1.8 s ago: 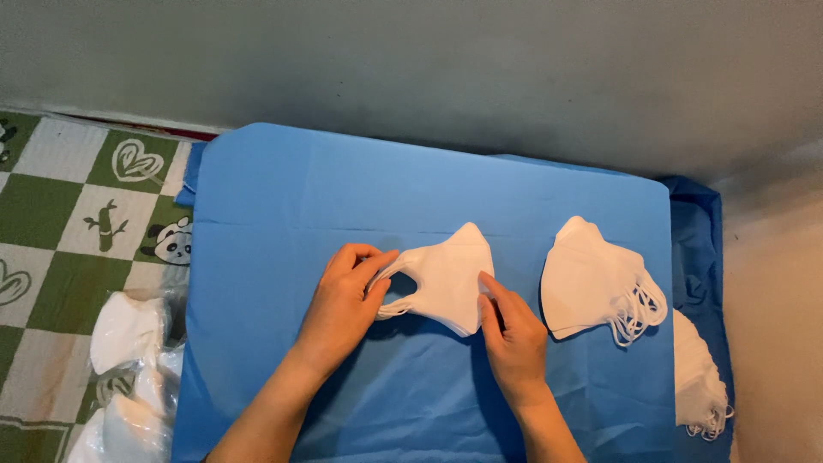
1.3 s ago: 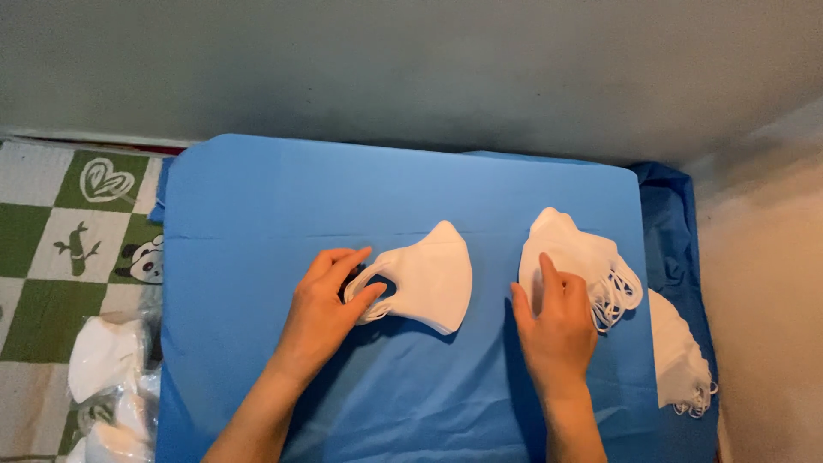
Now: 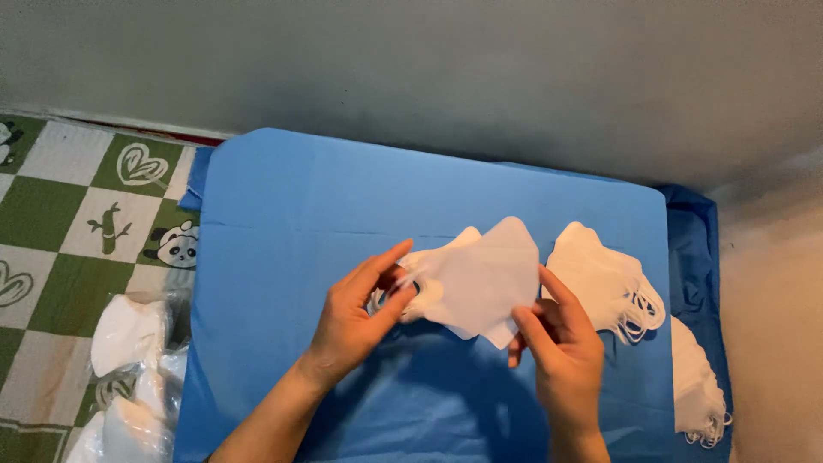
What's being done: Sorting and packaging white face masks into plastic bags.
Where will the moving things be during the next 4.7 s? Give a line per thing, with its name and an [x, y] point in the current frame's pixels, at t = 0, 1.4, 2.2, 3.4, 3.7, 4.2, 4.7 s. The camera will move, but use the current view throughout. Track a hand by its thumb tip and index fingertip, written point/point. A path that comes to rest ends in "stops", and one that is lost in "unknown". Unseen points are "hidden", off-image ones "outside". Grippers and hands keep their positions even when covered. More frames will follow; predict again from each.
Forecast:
white face mask: [482, 283] [452, 282] [452, 282] hidden hidden hidden hidden
white face mask: [590, 280] [588, 280] [536, 304] [449, 280] stops
left hand: [411, 295]/[412, 250] [404, 291]/[395, 254] [426, 300]/[416, 243] [387, 280]/[393, 259] [391, 286]/[390, 255] [406, 280]/[398, 245] [414, 285]/[408, 247]
right hand: [520, 316]/[537, 268] [539, 299]/[578, 265] [575, 345]/[580, 318] [483, 300]/[479, 268] [513, 289]/[516, 263] [548, 291]/[576, 273] [604, 315]/[625, 274]

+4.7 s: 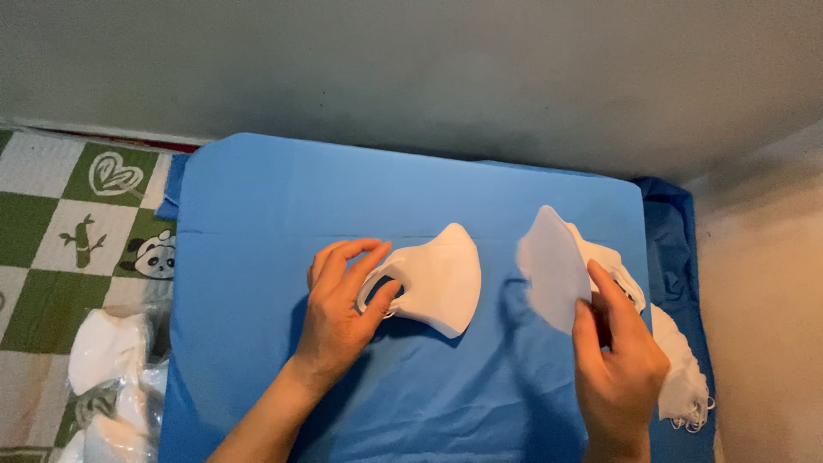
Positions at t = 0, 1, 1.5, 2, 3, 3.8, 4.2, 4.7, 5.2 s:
white face mask: [556, 270] [431, 279] [426, 281] [433, 281] hidden hidden hidden hidden hidden
white face mask: hidden [560, 274] [560, 274] [567, 272] [489, 297] [427, 281] [428, 281] [436, 279] [436, 279]
left hand: [394, 286]/[387, 249] [370, 285]/[378, 262] [372, 292]/[372, 259] [375, 288]/[371, 254] [402, 319]/[399, 248] [370, 285]/[377, 261] [363, 284]/[372, 259] [383, 289]/[376, 249] [391, 292]/[384, 251]
right hand: [580, 308]/[600, 268] [468, 301]/[474, 268] [458, 303]/[461, 274] [525, 294]/[553, 263] [535, 349]/[569, 297] [464, 304]/[469, 272] [462, 302]/[461, 274] [523, 295]/[559, 265] [551, 289]/[561, 271]

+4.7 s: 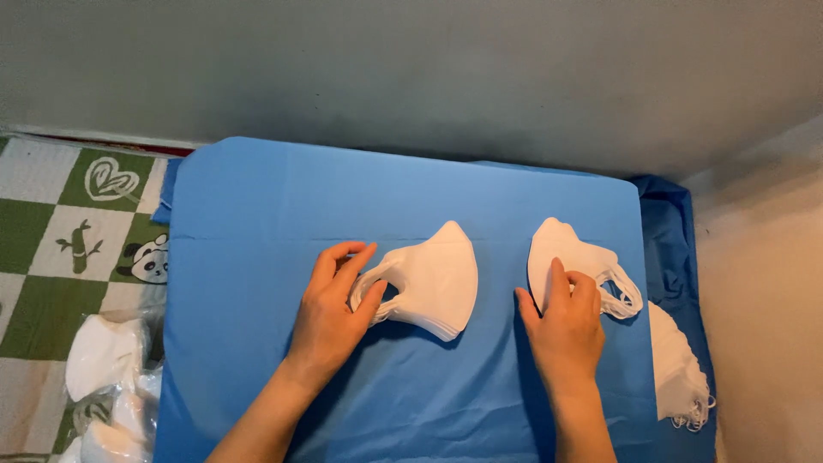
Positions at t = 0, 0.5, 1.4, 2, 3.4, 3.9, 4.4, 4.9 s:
white face mask: [567, 270] [567, 265] [446, 271] [427, 275] [437, 278] hidden hidden hidden
white face mask: hidden hidden [561, 267] [561, 267] [569, 266] [491, 288] [433, 269] [428, 273]
left hand: [381, 289]/[373, 249] [389, 291]/[382, 251] [378, 285]/[381, 255] [369, 283]/[374, 256] [389, 290]/[384, 250] [395, 310]/[391, 240] [373, 279]/[378, 249] [364, 283]/[374, 257]
right hand: [522, 293]/[557, 262] [549, 287]/[559, 268] [488, 297]/[503, 252] [464, 294]/[469, 265] [576, 285]/[576, 273] [535, 329]/[534, 301] [470, 293]/[481, 257] [461, 296]/[461, 267]

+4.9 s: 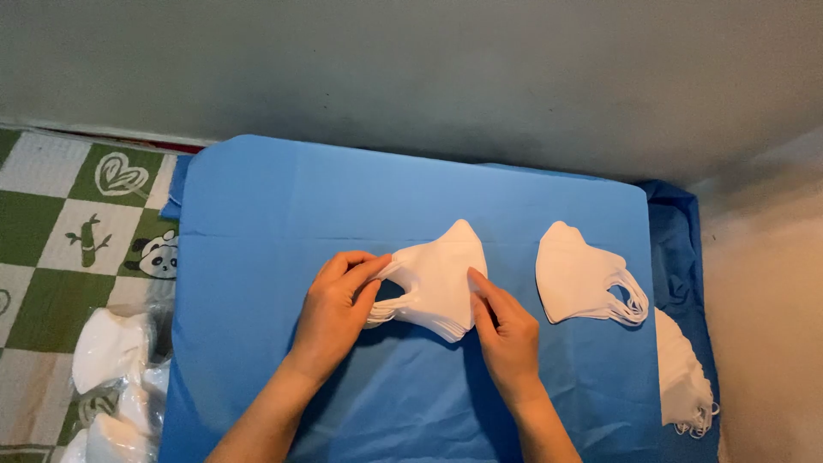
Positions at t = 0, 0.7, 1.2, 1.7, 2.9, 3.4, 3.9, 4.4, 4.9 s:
stack of white face masks: [436, 287] [436, 287] [436, 287] [436, 287] [436, 287] [436, 287] [438, 282] [438, 287] [433, 317]
white face mask: [574, 277] [584, 274] [580, 273] [576, 272] [450, 274] [443, 276] hidden hidden hidden
left hand: [377, 285]/[386, 259] [397, 285]/[389, 245] [395, 284]/[388, 247] [395, 283]/[390, 246] [385, 283]/[386, 254] [377, 293]/[386, 255] [422, 260]/[401, 268] [442, 282]/[419, 261] [441, 328]/[449, 290]
right hand: [472, 301]/[472, 271] [544, 295]/[573, 264] [576, 298]/[575, 248] [576, 294]/[563, 257] [486, 289]/[496, 252] [478, 291]/[489, 255] [477, 287]/[483, 255] [473, 286]/[481, 249] [463, 358]/[482, 297]

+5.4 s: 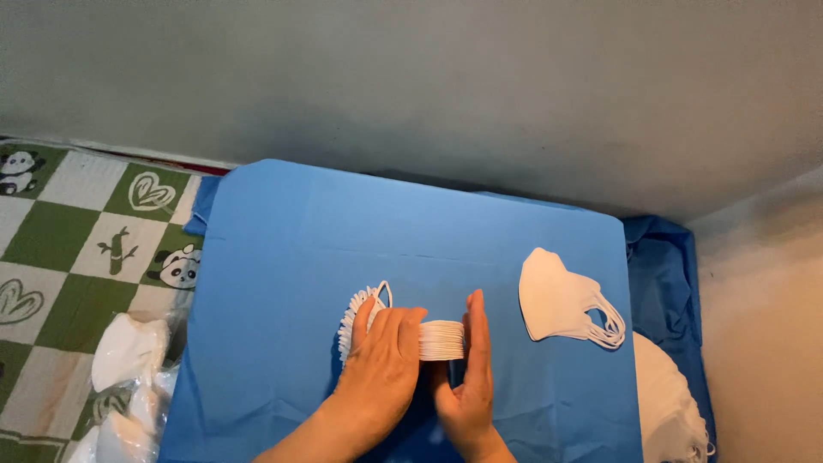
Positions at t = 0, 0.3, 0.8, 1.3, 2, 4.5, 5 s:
stack of white face masks: [418, 340] [413, 340] [416, 338] [425, 336] [446, 338] [458, 328] [458, 328]
left hand: [414, 354]/[422, 313] [412, 352]/[420, 303] [417, 353]/[425, 314] [417, 355]/[425, 321] [402, 355]/[402, 325] [371, 336]/[361, 294] [427, 292]/[427, 249]
right hand: [437, 364]/[475, 304] [437, 376]/[461, 311] [437, 373]/[461, 305] [448, 371]/[456, 312] [472, 349]/[490, 317] unknown

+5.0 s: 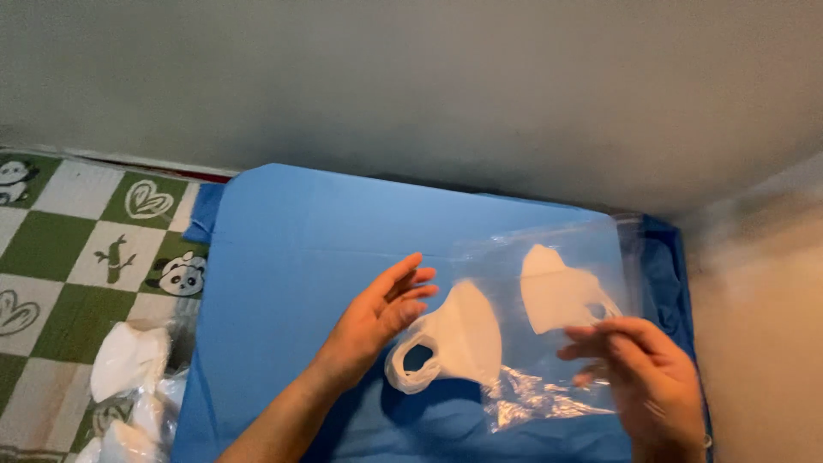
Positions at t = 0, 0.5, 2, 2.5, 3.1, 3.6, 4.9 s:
stack of white face masks: [454, 338] [454, 338] [407, 345] [406, 339] [404, 339] [406, 332] [385, 308]
clear plastic bag: [547, 322] [475, 313] [380, 261] [392, 263] [397, 259] [396, 252] [369, 248]
left hand: [419, 304]/[417, 260] [409, 285]/[410, 279] [375, 308]/[394, 273] [384, 291]/[389, 277] [389, 314]/[376, 268] [386, 322]/[360, 272] [352, 310]/[354, 286]
right hand: [621, 339]/[598, 321] [542, 311]/[521, 292] [429, 350]/[435, 303] [428, 343]/[407, 317] [424, 339]/[416, 312] [435, 331]/[431, 303] [416, 317]/[385, 289]

